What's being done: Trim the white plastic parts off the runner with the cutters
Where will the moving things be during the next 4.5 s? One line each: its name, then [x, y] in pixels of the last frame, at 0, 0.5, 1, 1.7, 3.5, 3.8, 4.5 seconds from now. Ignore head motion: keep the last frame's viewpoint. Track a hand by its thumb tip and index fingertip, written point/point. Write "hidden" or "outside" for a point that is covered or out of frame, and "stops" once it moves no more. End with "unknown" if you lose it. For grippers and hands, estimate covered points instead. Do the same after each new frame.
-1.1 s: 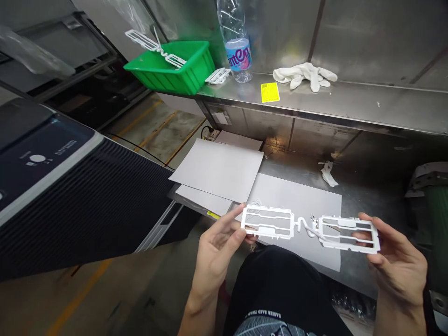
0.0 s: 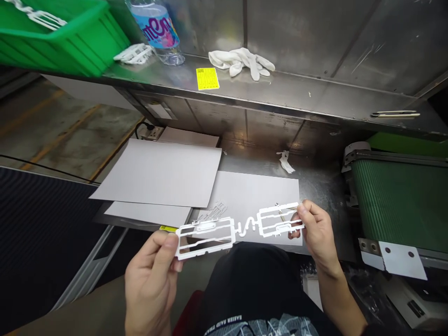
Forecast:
white plastic frames on runner: [241, 229] [241, 229] [224, 238] [234, 219] [259, 275] [257, 273] [266, 266]
small cutters with beige handles: [281, 211] [281, 211] [281, 211] [285, 212] hidden hidden [330, 229]
left hand: [176, 235]/[173, 256] [165, 237]/[169, 261] [164, 243]/[151, 223] [177, 235]/[173, 254] [214, 263]/[207, 270] [192, 258]/[196, 279] [208, 262]/[208, 266]
right hand: [297, 206]/[299, 224] [296, 208]/[294, 224] [298, 233]/[293, 230] [282, 221]/[290, 207] unknown

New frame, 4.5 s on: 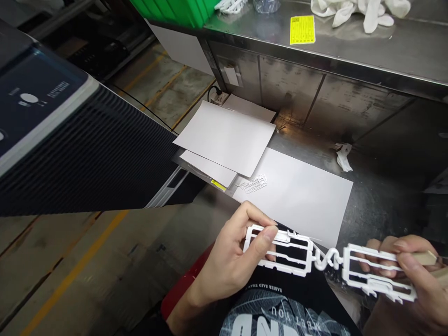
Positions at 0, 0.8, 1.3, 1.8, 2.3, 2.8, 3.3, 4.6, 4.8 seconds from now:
white plastic frames on runner: [328, 260] [322, 249] [313, 243] [312, 250] [295, 239] [298, 224] [300, 225] [299, 199] [299, 199]
small cutters with beige handles: [430, 261] [387, 229] [405, 245] [443, 263] [442, 255] [433, 236] [436, 237] [305, 217] [305, 218]
left hand: [275, 229]/[270, 232] [261, 214]/[264, 224] [275, 237]/[270, 214] [267, 229]/[261, 239] [253, 202]/[238, 216] [260, 202]/[248, 220] [258, 203]/[250, 221] [267, 199]/[264, 207] [267, 198]/[264, 207]
right hand: [402, 257]/[397, 250] [368, 233]/[362, 226] [364, 237]/[365, 229] [393, 248]/[388, 245] [415, 334]/[380, 253] [388, 249]/[365, 221] [394, 249]/[369, 228] [302, 216]/[293, 226] [301, 216]/[292, 226]

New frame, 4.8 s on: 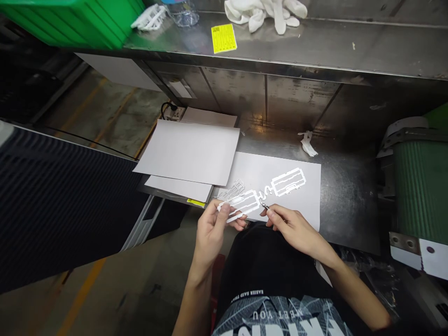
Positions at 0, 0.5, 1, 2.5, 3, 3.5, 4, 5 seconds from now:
white plastic frames on runner: [263, 195] [267, 196] [272, 196] [262, 199] [240, 203] [244, 210] [243, 209] [246, 211]
small cutters with beige handles: [271, 211] [273, 209] [277, 208] [280, 197] [270, 210] stops
left hand: [230, 204]/[232, 212] [237, 204]/[238, 213] [258, 211]/[256, 196] [260, 205]/[258, 200] [240, 200]/[238, 195] [247, 206]/[245, 199] [244, 205]/[243, 198] [249, 224]/[238, 193]
right hand: [267, 211]/[264, 222] [268, 208]/[268, 221] [271, 208]/[273, 218] [266, 202]/[273, 202] [262, 212]/[260, 216] [263, 213]/[261, 222] [262, 214]/[260, 223] [265, 212]/[264, 222]

